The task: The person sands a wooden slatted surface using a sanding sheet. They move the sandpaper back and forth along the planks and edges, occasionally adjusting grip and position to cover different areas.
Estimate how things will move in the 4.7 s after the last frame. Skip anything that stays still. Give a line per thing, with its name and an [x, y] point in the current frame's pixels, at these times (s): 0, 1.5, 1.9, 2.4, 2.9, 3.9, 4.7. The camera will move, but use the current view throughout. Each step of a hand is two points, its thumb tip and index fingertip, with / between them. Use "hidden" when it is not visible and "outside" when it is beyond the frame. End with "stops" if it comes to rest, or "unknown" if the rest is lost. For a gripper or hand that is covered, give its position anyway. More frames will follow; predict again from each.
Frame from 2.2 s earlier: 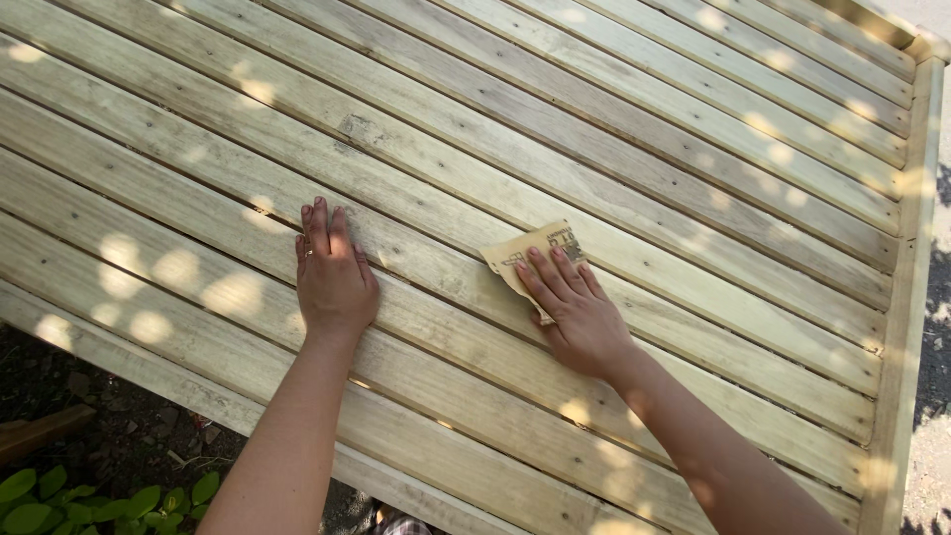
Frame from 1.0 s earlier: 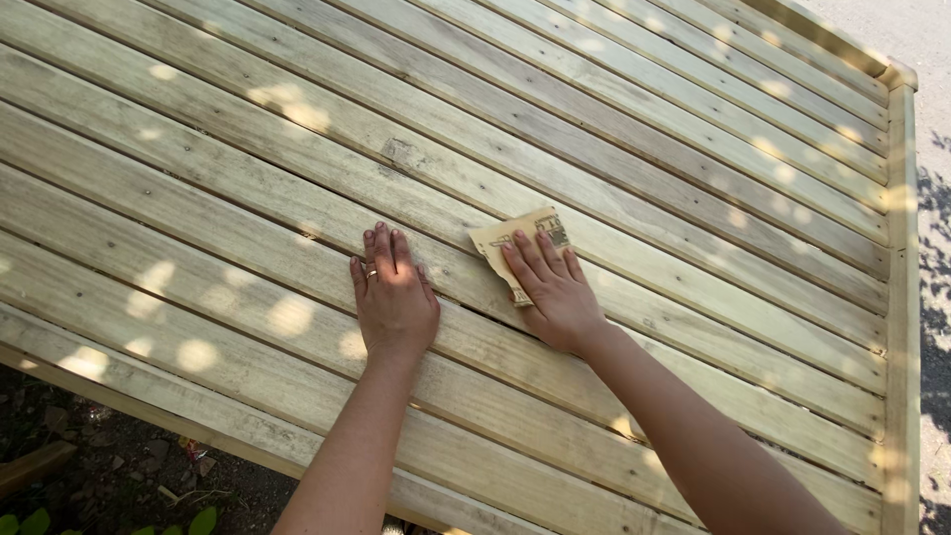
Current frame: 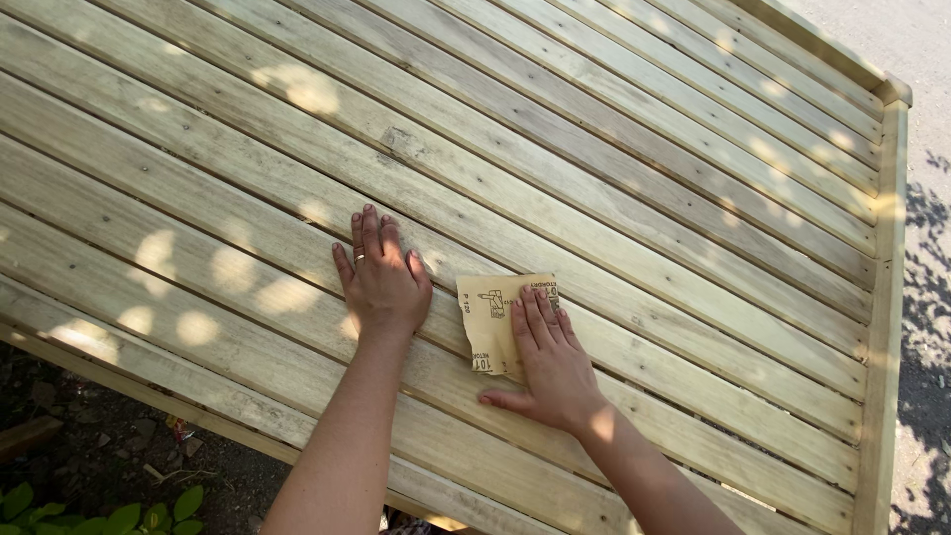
tan sandpaper sheet: [507, 320] [514, 325] [472, 269] [632, 350] [650, 343] [675, 363] [548, 298]
left hand: [411, 254]/[383, 220] [395, 254]/[382, 218] [390, 274]/[380, 233] [423, 320]/[384, 282] [411, 323]/[375, 284] [499, 329]/[479, 284] [492, 322]/[465, 281]
right hand: [480, 400]/[529, 296] [529, 360]/[513, 314] [493, 313]/[481, 267] [624, 401]/[646, 352] [646, 386]/[661, 346] [672, 389]/[667, 361] [560, 334]/[544, 313]

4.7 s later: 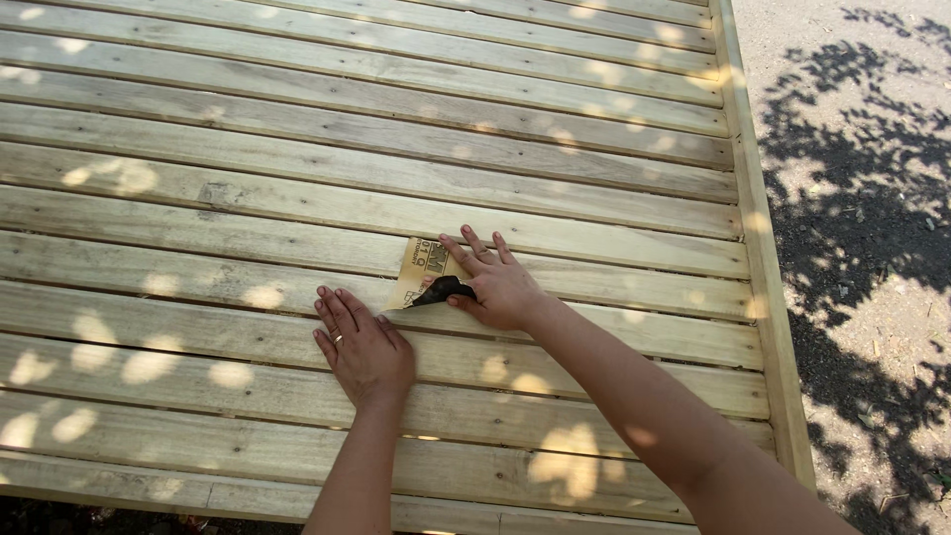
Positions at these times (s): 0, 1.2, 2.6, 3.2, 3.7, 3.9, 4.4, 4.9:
tan sandpaper sheet: [432, 275] [493, 281] [367, 264] [375, 288] [392, 287] [356, 283] [451, 239] [371, 272]
left hand: [379, 316]/[340, 286] [392, 316]/[350, 287] [395, 305]/[354, 274] [402, 307]/[366, 277] [401, 311]/[358, 279] [398, 302]/[361, 272] stops
right hand: [454, 304]/[438, 290] [517, 316]/[490, 281] [383, 271]/[374, 254] [412, 294]/[389, 269] [410, 297]/[387, 271] [391, 289]/[366, 265] [467, 259]/[471, 255] [417, 271]/[390, 259]

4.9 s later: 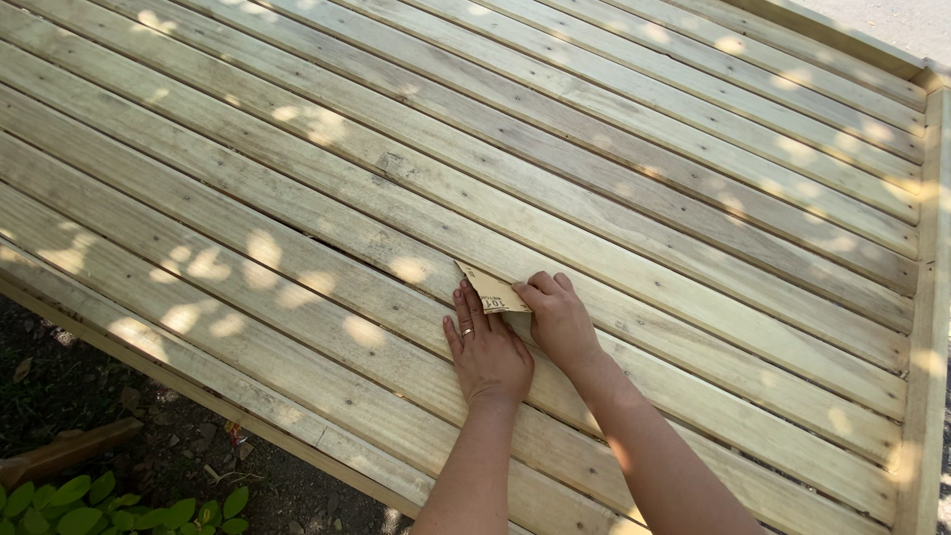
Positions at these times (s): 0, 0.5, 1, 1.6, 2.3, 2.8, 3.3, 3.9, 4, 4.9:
tan sandpaper sheet: [495, 290] [507, 297] [482, 285] [493, 309] [491, 297] [543, 315] [654, 350] [376, 313] [442, 341] [441, 335]
left hand: [507, 330]/[478, 287] [506, 328]/[475, 284] [506, 332]/[481, 291] [516, 329]/[494, 302] [513, 324]/[482, 286] [523, 336]/[478, 291] [480, 322]/[455, 282] [350, 358]/[322, 321] [373, 361]/[347, 323] [369, 354]/[329, 312]
right hand: [538, 303]/[517, 284] [542, 304]/[516, 288] [526, 303]/[506, 284] [521, 325]/[506, 297] [519, 320]/[504, 293] [534, 354]/[529, 306] [642, 393]/[641, 347] [377, 353]/[360, 317] [438, 395]/[423, 354] [428, 388]/[408, 353]

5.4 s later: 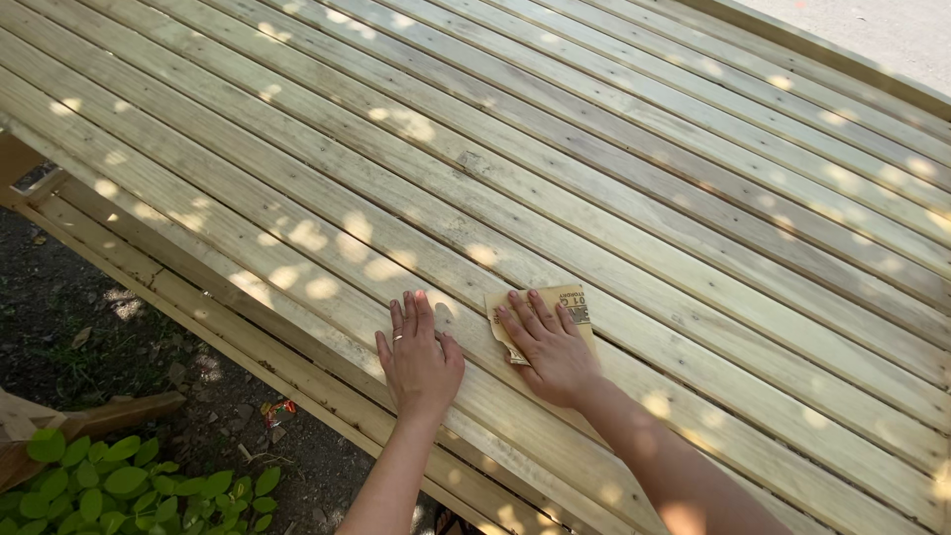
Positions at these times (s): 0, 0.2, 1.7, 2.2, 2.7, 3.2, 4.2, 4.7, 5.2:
tan sandpaper sheet: [541, 322] [457, 247] [579, 358] [561, 351] [578, 413] [500, 365] [413, 314] [510, 367] [542, 392]
left hand: [441, 335]/[415, 292] [430, 337]/[403, 296] [433, 337]/[408, 310] [433, 341]/[409, 312] [413, 333]/[399, 302] [359, 320]/[291, 321] [346, 338]/[304, 332] stops
right hand: [508, 355]/[499, 305] [423, 271]/[418, 229] [546, 379]/[529, 330] [538, 378]/[517, 332] [554, 460]/[528, 402] [484, 414]/[451, 386] [388, 355]/[363, 335] [494, 421]/[463, 406] [532, 445]/[491, 421]

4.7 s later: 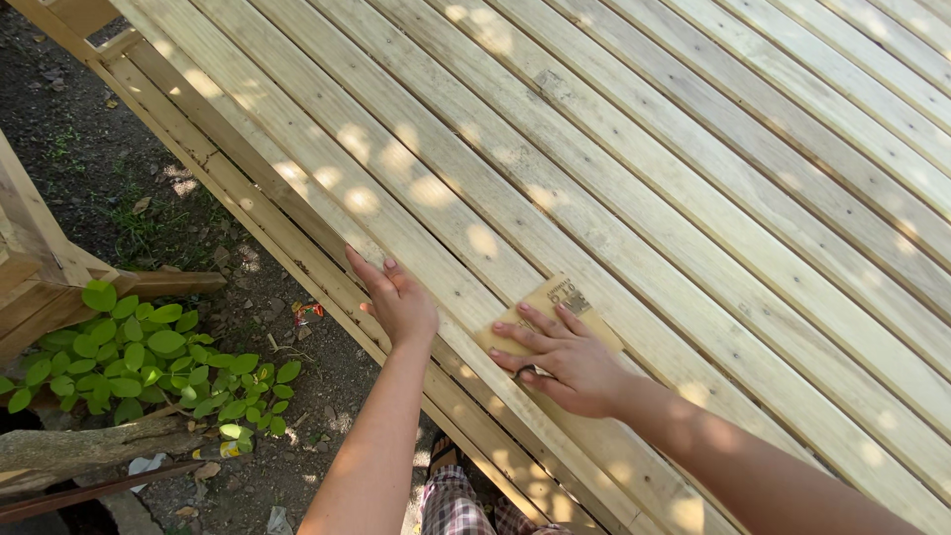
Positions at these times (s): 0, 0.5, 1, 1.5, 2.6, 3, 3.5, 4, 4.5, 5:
tan sandpaper sheet: [550, 328] [579, 361] [453, 219] [463, 226] [563, 333] [412, 185] [503, 266] [579, 345] [447, 214] [442, 208]
right hand: [521, 379]/[491, 356] [556, 412]/[518, 378] [412, 251]/[405, 205] [424, 266]/[406, 225] [532, 361]/[508, 310] [378, 219]/[364, 172] [475, 302]/[452, 261] [553, 381]/[520, 329] [422, 257]/[400, 210] [413, 246]/[392, 203]

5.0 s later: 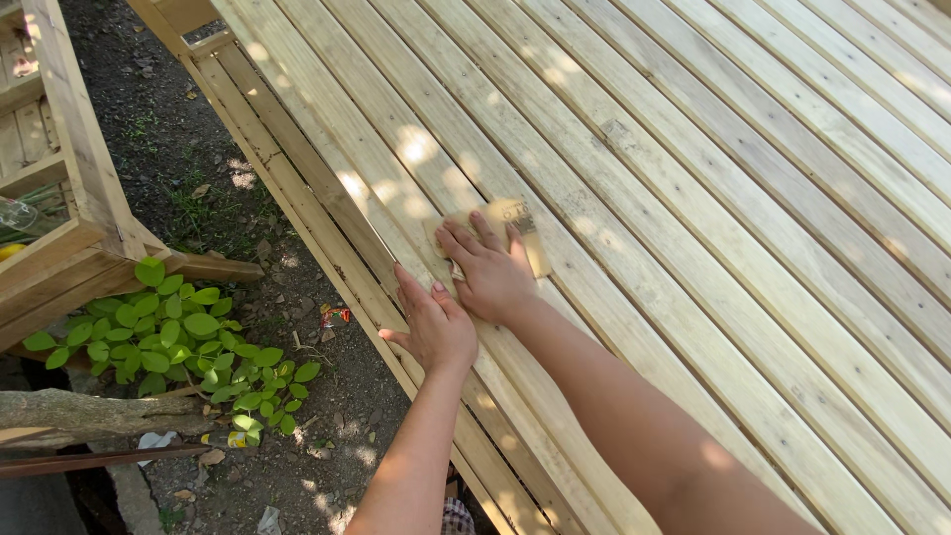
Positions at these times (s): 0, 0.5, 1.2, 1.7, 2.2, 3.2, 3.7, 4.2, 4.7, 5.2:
tan sandpaper sheet: [492, 242] [607, 314] [585, 274] [627, 328] [502, 184] [668, 368] [586, 154] [618, 295] [744, 458] [626, 431]
left hand: [437, 287]/[393, 268] [437, 283]/[399, 268] [437, 288]/[392, 272] [432, 284]/[391, 270] [432, 291]/[395, 278] [512, 198]/[510, 156] [496, 209]/[496, 167] [493, 216]/[493, 174] [476, 204]/[479, 167] [683, 363]/[701, 317]
right hand: [457, 275]/[443, 231] [570, 331]/[554, 294] [554, 296]/[534, 266] [590, 355]/[568, 308] [471, 218]/[464, 180] [610, 387]/[625, 331] [537, 171]/[553, 136] [562, 312]/[585, 275] [684, 448]/[722, 417] [571, 422]/[593, 391]

